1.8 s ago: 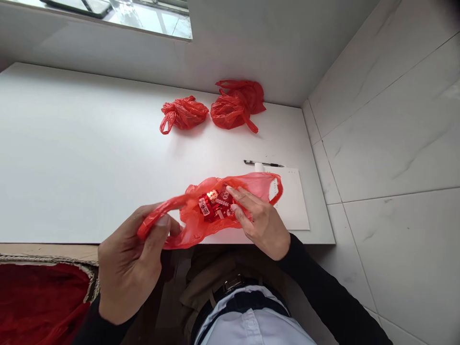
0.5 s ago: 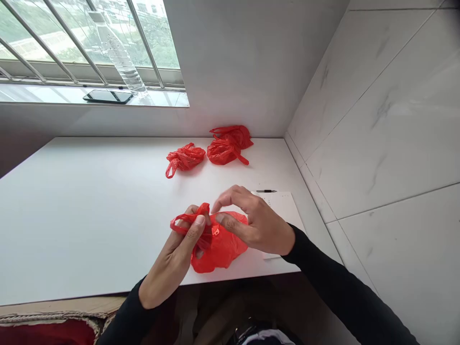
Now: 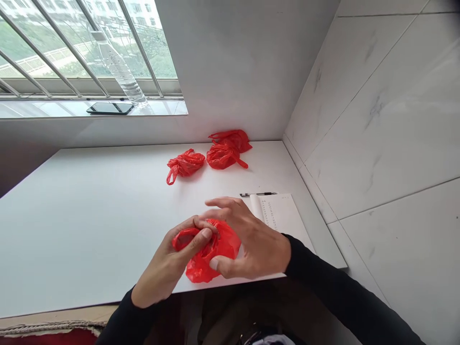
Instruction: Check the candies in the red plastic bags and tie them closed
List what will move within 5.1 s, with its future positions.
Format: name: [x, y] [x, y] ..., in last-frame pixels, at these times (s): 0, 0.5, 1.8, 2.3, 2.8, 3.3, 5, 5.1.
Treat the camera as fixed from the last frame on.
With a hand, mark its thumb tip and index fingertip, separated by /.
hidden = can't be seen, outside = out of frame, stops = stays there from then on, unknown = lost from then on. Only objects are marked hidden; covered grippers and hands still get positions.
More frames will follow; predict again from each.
red plastic bag of candies: [212, 251] [221, 253] [211, 251] [216, 254] [212, 262] [212, 259] hidden hidden
left hand: [211, 229]/[210, 236] [200, 235]/[208, 211] [206, 230]/[203, 213] [208, 236]/[206, 219] [209, 239]/[199, 220] [208, 239]/[200, 218] outside outside
right hand: [212, 265]/[200, 228] [212, 227]/[210, 232] [216, 238]/[214, 217] [218, 244]/[214, 225] [219, 246]/[214, 227] [217, 244]/[212, 228] [222, 289]/[223, 272] [216, 294]/[217, 275]

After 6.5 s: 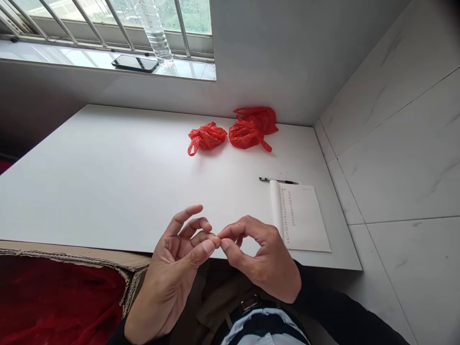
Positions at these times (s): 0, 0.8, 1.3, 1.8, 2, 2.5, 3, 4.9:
red plastic bag of candies: [208, 137] [208, 137] [208, 137] [202, 138] [208, 156] [230, 219] [232, 221] [217, 236]
left hand: [214, 238]/[201, 206] [207, 226]/[203, 201] [204, 216]/[205, 204] [189, 211]/[188, 205] [180, 207]/[178, 201] [215, 221]/[215, 220] [211, 223]/[215, 216] [202, 217]/[186, 218]
right hand: [224, 245]/[218, 244] [225, 235]/[219, 235] [222, 225]/[219, 224] [202, 154]/[200, 148] [214, 175]/[210, 170] [246, 220]/[246, 223] [251, 220]/[249, 216] [242, 256]/[235, 251]

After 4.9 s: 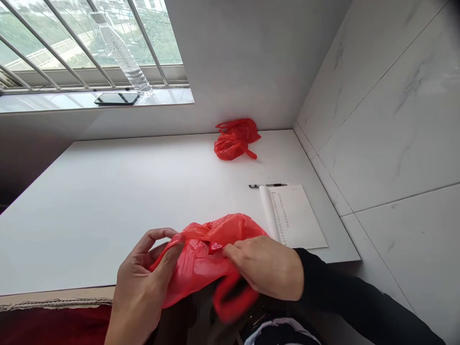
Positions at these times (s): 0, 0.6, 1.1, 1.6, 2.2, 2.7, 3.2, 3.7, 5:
red plastic bag of candies: [212, 254] [220, 245] [222, 243] [221, 245] [210, 266] [215, 292] [202, 280] [214, 268] outside
left hand: [188, 239]/[176, 242] [203, 239]/[206, 240] [203, 241]/[204, 229] [198, 241]/[200, 235] [172, 256]/[168, 229] [218, 230]/[223, 251] [216, 234]/[227, 231] [203, 255]/[218, 232] [143, 289]/[157, 275]
right hand: [237, 270]/[230, 266] [251, 238]/[251, 250] [253, 248]/[239, 238] [248, 243]/[248, 244] [268, 234]/[272, 243] [234, 236]/[214, 218] [237, 275]/[225, 286] [226, 231]/[209, 219] [232, 308]/[220, 266]

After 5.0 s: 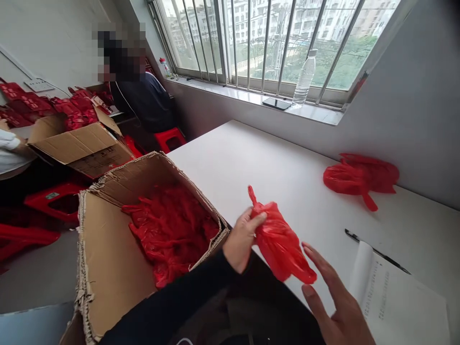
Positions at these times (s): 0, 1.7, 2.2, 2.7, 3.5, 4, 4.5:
red plastic bag of candies: [345, 179] [345, 179] [347, 163] [305, 194] [311, 235] [319, 239] [330, 245]
left hand: [271, 213]/[270, 213] [290, 172]/[290, 165] [338, 185]/[339, 178] [296, 202]/[295, 195] [289, 215]/[291, 212] [293, 208]/[290, 207] [295, 209]/[288, 212]
right hand: [304, 285]/[304, 250] [385, 269]/[371, 258] [385, 267]/[369, 258] [382, 274]/[370, 263] [352, 260]/[348, 254] [378, 268]/[371, 262] [422, 280]/[403, 278]

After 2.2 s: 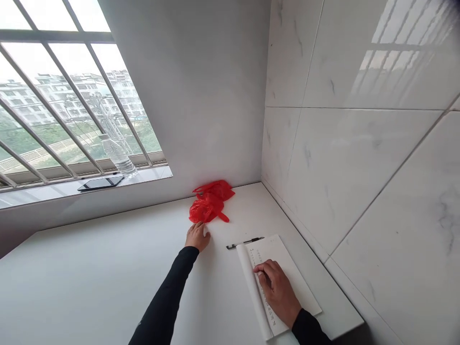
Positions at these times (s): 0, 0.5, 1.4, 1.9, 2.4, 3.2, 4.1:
red plastic bag of candies: [204, 210] [186, 274] [202, 333] [203, 337] outside outside outside
left hand: [212, 230]/[210, 223] [181, 295]/[179, 283] [169, 338]/[173, 325] [156, 335]/[161, 329] outside outside/[158, 333] outside/[161, 341]
right hand: [263, 273]/[255, 277] [266, 280]/[259, 279] [241, 309]/[236, 306] [248, 299]/[245, 297] [253, 291]/[254, 294] [219, 336]/[218, 343] [216, 323]/[214, 307]

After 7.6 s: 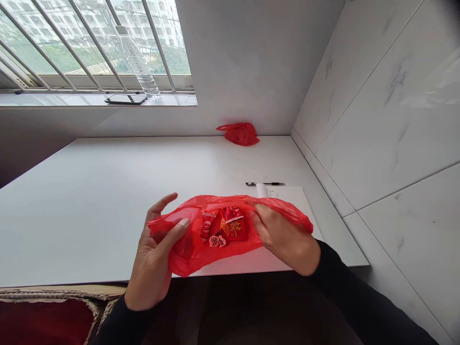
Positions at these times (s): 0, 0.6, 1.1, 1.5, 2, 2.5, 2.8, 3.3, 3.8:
red plastic bag of candies: [219, 231] [226, 235] [228, 269] [226, 283] [239, 249] [248, 261] [233, 256] [232, 248] [230, 234]
left hand: [194, 217]/[180, 197] [188, 224]/[186, 205] unknown
right hand: [251, 221]/[240, 220] [301, 225]/[294, 195] [270, 239]/[246, 202] [225, 260]/[206, 260] [269, 204]/[254, 197] [238, 223]/[219, 204] [238, 235]/[233, 234] [232, 216]/[217, 211] [261, 195]/[258, 206]

